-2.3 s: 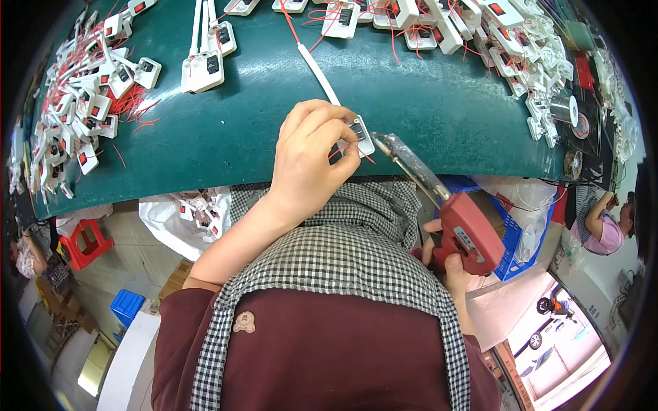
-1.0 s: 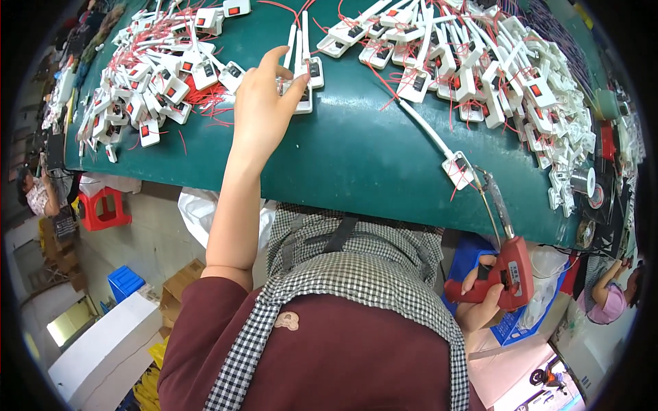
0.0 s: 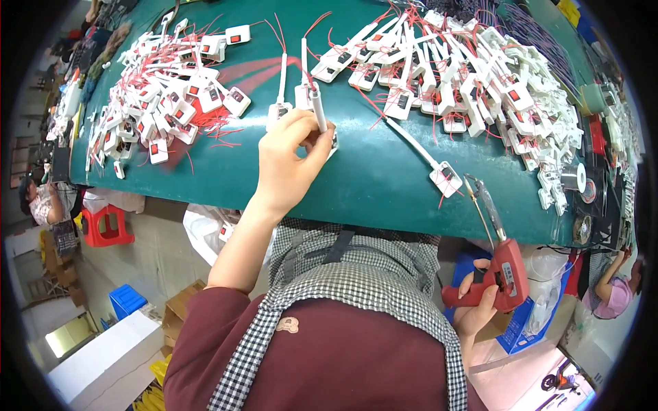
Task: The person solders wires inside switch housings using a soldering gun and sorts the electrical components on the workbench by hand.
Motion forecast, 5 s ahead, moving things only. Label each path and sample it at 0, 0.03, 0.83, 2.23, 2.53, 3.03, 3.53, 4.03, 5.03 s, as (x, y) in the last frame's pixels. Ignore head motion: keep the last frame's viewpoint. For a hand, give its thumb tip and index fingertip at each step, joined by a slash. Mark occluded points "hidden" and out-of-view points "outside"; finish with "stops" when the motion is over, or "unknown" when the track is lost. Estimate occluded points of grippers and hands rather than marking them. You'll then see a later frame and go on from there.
red soldering gun: (507, 265) (508, 264) (508, 266) (456, 203) (452, 196) (478, 229) (470, 262) stops
white switch housing with stem and red wires: (330, 144) (333, 146) (337, 166) (380, 202) stops
left hand: (333, 132)/(331, 124) (334, 132)/(332, 124) (306, 89)/(322, 85) (360, 203)/(366, 196) (363, 211)/(371, 204) (362, 192)/(359, 188) (366, 196)/(364, 194) stops
right hand: (497, 286)/(498, 257) (497, 285)/(498, 257) (497, 287)/(499, 259) (479, 222)/(437, 192) (474, 217)/(433, 186) (482, 257)/(458, 223) (457, 292)/(450, 256) (454, 283)/(440, 270) (450, 290)/(442, 261)

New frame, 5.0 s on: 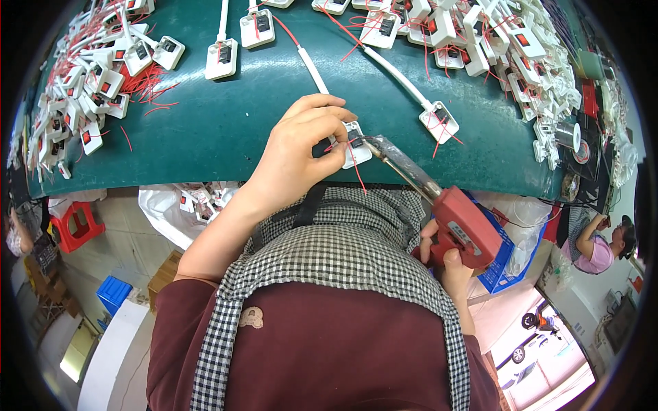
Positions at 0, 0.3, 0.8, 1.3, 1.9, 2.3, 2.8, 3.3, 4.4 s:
red soldering gun: (462, 218) (466, 215) (478, 211) (477, 216) (467, 223) (462, 221) (460, 221) (486, 215) (507, 222)
white switch housing with stem and red wires: (355, 145) (353, 142) (350, 145) (350, 145) (356, 142) (357, 144) (357, 145) (354, 146) (431, 118)
short red wire: hidden hidden (158, 109) (181, 98) (343, 149) (344, 148) (343, 149) (341, 150) hidden
left hand: (336, 143)/(338, 140) (335, 142)/(337, 138) (242, 103)/(234, 97) (178, 98)/(174, 96) (345, 146)/(345, 142) (342, 147)/(344, 143) (346, 149)/(345, 146) (341, 154)/(350, 130) (213, 53)/(219, 40)
right hand: (448, 255)/(432, 215) (458, 251)/(443, 203) (474, 248)/(461, 202) (471, 250)/(460, 205) (455, 256)/(442, 212) (457, 256)/(431, 229) (454, 255)/(431, 229) (482, 249)/(467, 204) (503, 253)/(490, 208)

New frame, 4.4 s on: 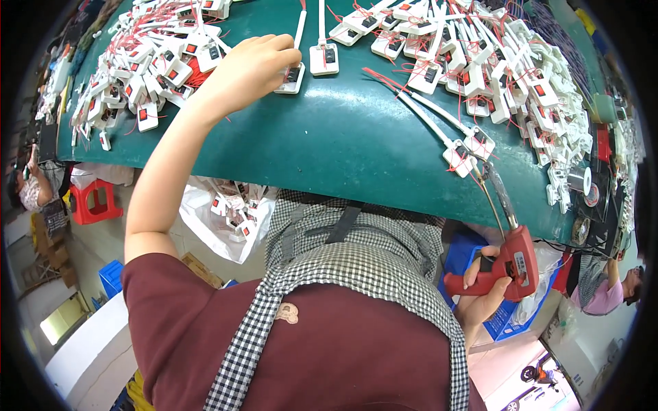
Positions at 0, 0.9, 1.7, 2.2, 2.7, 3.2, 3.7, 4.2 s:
red soldering gun: (517, 254) (473, 185) (489, 251) (477, 248) (474, 244) (482, 245) (493, 240) hidden
white switch housing with stem and red wires: (291, 78) (395, 171) (382, 176) stops
left hand: (281, 73)/(289, 62) (383, 189)/(390, 181) (371, 172)/(370, 167) (366, 172)/(371, 170) (367, 171)/(371, 169) (369, 174)/(375, 170) (376, 177)/(378, 167) (235, 92)/(233, 88)
right hand: (512, 280)/(504, 243) (494, 208)/(448, 170) (480, 281)/(472, 234) (467, 279)/(456, 242) (467, 272)/(449, 248) (477, 274)/(461, 237) (491, 271)/(474, 236) unknown

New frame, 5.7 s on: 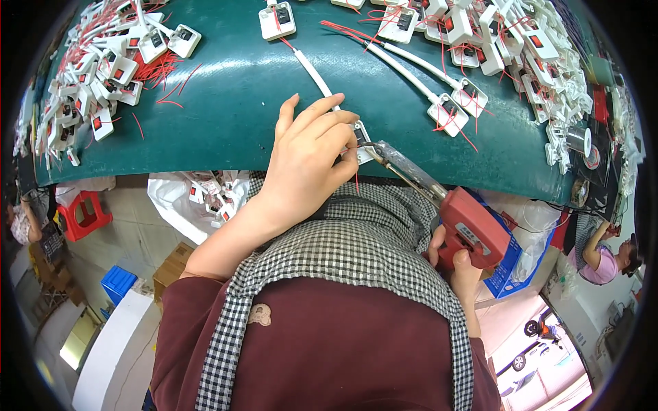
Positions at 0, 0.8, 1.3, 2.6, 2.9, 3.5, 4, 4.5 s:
red soldering gun: (470, 220) (492, 218) (522, 211) (505, 165) (469, 152) (466, 144) (486, 167) (496, 185)
white switch housing with stem and red wires: (360, 144) (362, 145) (385, 130) (415, 103) stops
white switch housing with stem and red wires: (277, 21) (277, 21) (277, 21) (344, 101) (389, 130) (373, 119) (375, 121) (371, 124)
left hand: (345, 148)/(345, 146) (348, 151)/(346, 150) (375, 152)/(394, 115) (343, 108)/(345, 99) (382, 145)/(385, 136) (355, 150)/(369, 144) (364, 151)/(374, 144) (355, 116)/(357, 109)
right hand: (465, 254)/(440, 232) (489, 252)/(471, 205) (517, 244)/(505, 199) (528, 187)/(501, 140) (503, 166)/(460, 115) (493, 166)/(442, 125) (507, 194)/(465, 146) (510, 216)/(472, 171)

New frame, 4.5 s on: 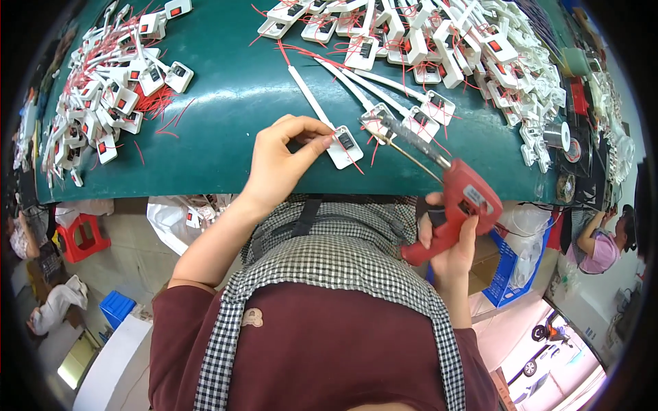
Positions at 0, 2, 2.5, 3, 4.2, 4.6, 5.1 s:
red soldering gun: (468, 190) (467, 215) (447, 213) (453, 212) (457, 223) (453, 217) (449, 216)
right hand: (484, 218)/(445, 181) (461, 251)/(444, 208) (440, 246)/(424, 208) (444, 246)/(429, 206) (448, 257)/(432, 215) (447, 248)/(432, 212) (442, 248)/(425, 224)

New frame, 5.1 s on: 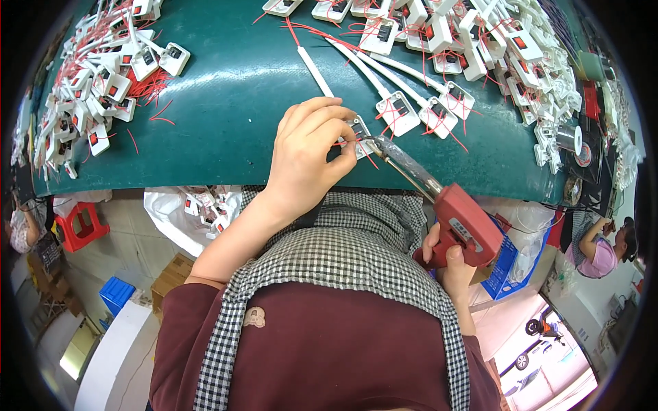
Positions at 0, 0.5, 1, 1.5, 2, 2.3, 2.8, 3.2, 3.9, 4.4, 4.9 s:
red soldering gun: (463, 216) (473, 225) (507, 233) (525, 239) (532, 244) (537, 245) (539, 256) (538, 230) (538, 234) stops
white switch housing with stem and red wires: (456, 100) (456, 100) (456, 100) (456, 100) (436, 111) (398, 106) hidden hidden hidden hidden hidden
white switch housing with stem and red wires: (438, 117) (438, 117) (438, 117) (438, 117) (422, 133) (392, 141) hidden hidden hidden hidden hidden
white switch housing with stem and red wires: (398, 113) (398, 113) (398, 113) (398, 113) (391, 97) (346, 81) hidden hidden hidden hidden hidden
white switch housing with stem and red wires: (361, 138) (362, 138) (361, 135) (386, 102) (364, 112) (316, 101) hidden hidden hidden hidden hidden
white switch housing with stem and red wires: hidden hidden hidden hidden hidden hidden hidden hidden (160, 58) (236, 65) (230, 70)
left hand: (347, 142)/(345, 138) (349, 143)/(347, 138) (355, 154)/(370, 110) (352, 88)/(394, 58) (351, 74)/(367, 67) (315, 69)/(341, 48) outside (137, 2)/outside (144, 18)/outside (223, 26)/outside outside
right hand: (454, 251)/(436, 221) (464, 263)/(448, 212) (496, 268)/(478, 212) (516, 271)/(511, 215) (522, 269)/(525, 228) (528, 266)/(532, 228) (534, 270)/(528, 237) (534, 248)/(527, 213) (533, 253)/(527, 217) (532, 254)/(529, 215) (527, 255)/(526, 218)

